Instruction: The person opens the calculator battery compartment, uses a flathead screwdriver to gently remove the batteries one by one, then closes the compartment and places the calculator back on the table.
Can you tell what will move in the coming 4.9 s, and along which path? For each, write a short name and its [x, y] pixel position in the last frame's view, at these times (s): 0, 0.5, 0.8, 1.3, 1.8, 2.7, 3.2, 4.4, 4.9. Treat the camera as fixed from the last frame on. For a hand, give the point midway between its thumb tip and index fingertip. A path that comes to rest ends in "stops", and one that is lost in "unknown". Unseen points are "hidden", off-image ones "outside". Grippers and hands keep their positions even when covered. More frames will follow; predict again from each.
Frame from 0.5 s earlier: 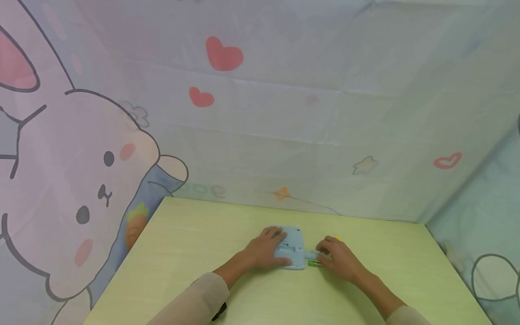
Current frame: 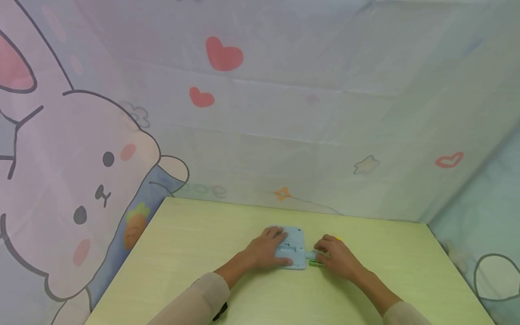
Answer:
light blue battery cover: [312, 255] [312, 254] [312, 254] [310, 255] [312, 253] [313, 252] [316, 249] [307, 246] [304, 244]
right hand: [311, 247] [309, 246] [308, 246] [307, 247] [308, 248] [310, 247] [312, 245] [302, 242] [298, 239]

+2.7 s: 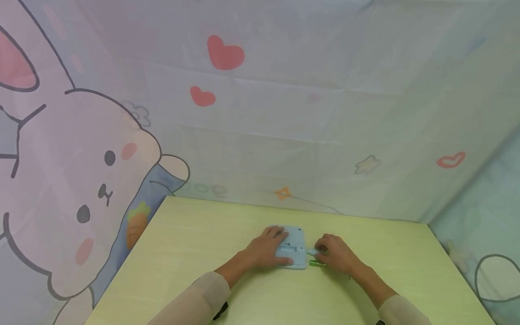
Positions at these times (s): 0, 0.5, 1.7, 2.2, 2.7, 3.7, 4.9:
light blue battery cover: [314, 251] [316, 249] [308, 246] [305, 243] [301, 243] [292, 244] [286, 244]
right hand: [310, 247] [313, 244] [303, 241] [299, 238] [297, 239] [289, 241] [284, 241]

